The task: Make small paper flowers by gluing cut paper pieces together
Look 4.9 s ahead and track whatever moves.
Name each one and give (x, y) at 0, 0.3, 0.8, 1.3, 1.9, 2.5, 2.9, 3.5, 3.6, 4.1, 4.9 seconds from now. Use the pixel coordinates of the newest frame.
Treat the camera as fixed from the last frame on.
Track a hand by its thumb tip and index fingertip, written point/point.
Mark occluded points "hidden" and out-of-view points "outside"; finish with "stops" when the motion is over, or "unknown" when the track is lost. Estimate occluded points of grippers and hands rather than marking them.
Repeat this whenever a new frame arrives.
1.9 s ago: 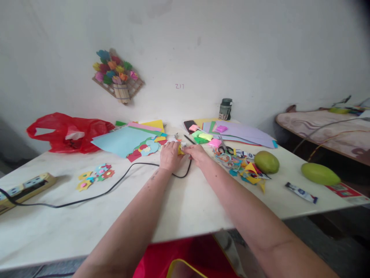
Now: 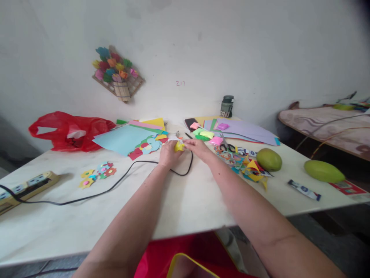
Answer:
yellow clay packet: (180, 146) (180, 147) (180, 149) (180, 149) (180, 149) (195, 151) (205, 150) (196, 151) stops
tiny yellow clay ball: hidden hidden hidden hidden (193, 139) (201, 134) (206, 133) hidden hidden hidden hidden
left hand: (182, 149)/(179, 144) (183, 150)/(180, 145) (182, 151)/(180, 145) (182, 152)/(179, 146) (183, 151)/(179, 146) (193, 153)/(196, 145) (201, 154)/(208, 143) (189, 137)/(189, 146) (189, 137)/(189, 147) (186, 137)/(184, 145) (178, 135)/(178, 144)
right hand: (184, 145)/(182, 146) (183, 150)/(183, 147) (183, 149)/(183, 147) (184, 147)/(183, 147) (188, 141)/(192, 139) (203, 127)/(204, 131) (207, 128)/(206, 131) (189, 139)/(187, 142) (188, 139)/(186, 143) (188, 138)/(183, 139) (182, 149)/(175, 143)

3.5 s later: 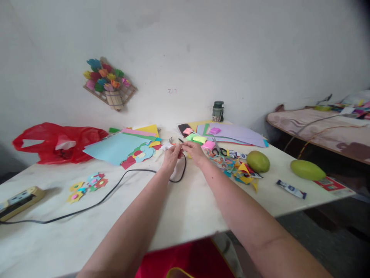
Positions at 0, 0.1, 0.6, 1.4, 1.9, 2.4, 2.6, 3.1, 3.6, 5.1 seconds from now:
left hand: (181, 143)/(182, 152) (181, 144)/(181, 153) (178, 144)/(177, 152) (170, 142)/(171, 151) (177, 146)/(178, 153) (177, 145)/(180, 151) (177, 146)/(180, 150) (165, 143)/(167, 148) (168, 152)/(167, 154) (165, 152)/(164, 148)
right hand: (181, 145)/(180, 149) (180, 146)/(179, 150) (180, 145)/(176, 145) (175, 156)/(168, 150) (177, 145)/(176, 144) unknown

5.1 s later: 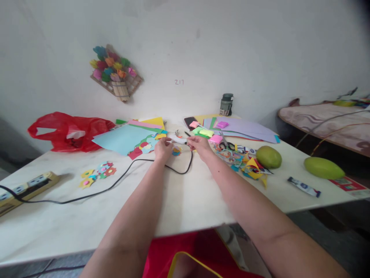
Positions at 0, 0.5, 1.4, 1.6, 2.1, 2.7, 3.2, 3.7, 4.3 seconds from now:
lilac paper flower cutout: (174, 148) (175, 149) (172, 146) (173, 145) (180, 142) (180, 144) (178, 144) stops
left hand: (171, 145)/(170, 141) (171, 145)/(171, 142) (173, 144)/(171, 146) (174, 142)/(171, 145) (180, 140)/(179, 142) (180, 141)/(178, 144) (179, 141)/(177, 144) (179, 140)/(177, 143) (177, 139)/(175, 141)
right hand: (187, 140)/(188, 140) (188, 140)/(188, 142) (189, 139)/(190, 138) (192, 133)/(192, 139) (192, 135)/(194, 136) (192, 134)/(193, 140) (189, 138)/(190, 140) (185, 142)/(188, 143) (184, 141)/(187, 145)

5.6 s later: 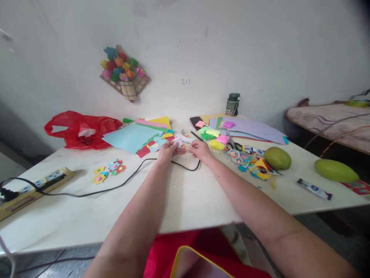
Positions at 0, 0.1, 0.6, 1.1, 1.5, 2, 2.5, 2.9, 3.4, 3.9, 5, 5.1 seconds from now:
right hand: (186, 147)/(190, 147) (186, 148)/(190, 148) (187, 143)/(189, 147) (188, 147)/(192, 146) (188, 143)/(192, 147) (192, 143)/(189, 143) (191, 146)/(192, 147) (192, 148)/(189, 148) (191, 152)/(187, 150) (192, 152)/(187, 151) (192, 147)/(190, 148) (190, 145)/(188, 146)

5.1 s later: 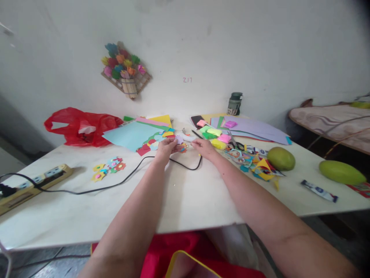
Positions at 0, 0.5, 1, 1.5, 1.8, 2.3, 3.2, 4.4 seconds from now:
lilac paper flower cutout: (179, 140) (182, 140) (166, 134) (159, 136) (172, 139) (178, 141) stops
white corded hot glue gun: (186, 137) (186, 137) (183, 135) (188, 129) (194, 126) (199, 134) stops
left hand: (179, 139)/(178, 140) (184, 141)/(181, 144) (165, 135)/(165, 137) (159, 136)/(158, 137) (172, 140)/(171, 141) (179, 142)/(175, 144) stops
right hand: (191, 144)/(189, 144) (186, 138)/(187, 142) (190, 140)/(189, 135) (187, 134)/(191, 128) (192, 136)/(194, 135) (194, 143)/(200, 146) (196, 142)/(202, 147) (196, 143)/(203, 148)

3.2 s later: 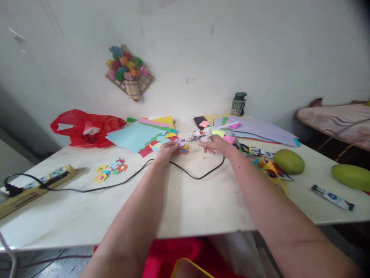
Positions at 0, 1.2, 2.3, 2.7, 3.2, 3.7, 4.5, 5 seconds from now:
white corded hot glue gun: (203, 136) (203, 136) (203, 136) (203, 136) (203, 136) (204, 136) (203, 135) (208, 129)
right hand: (199, 144)/(205, 149) (199, 145)/(206, 150) (198, 144)/(206, 148) (199, 144)/(207, 148) (198, 145)/(206, 147) (198, 144)/(206, 146) (198, 144)/(206, 147) (201, 137)/(206, 142)

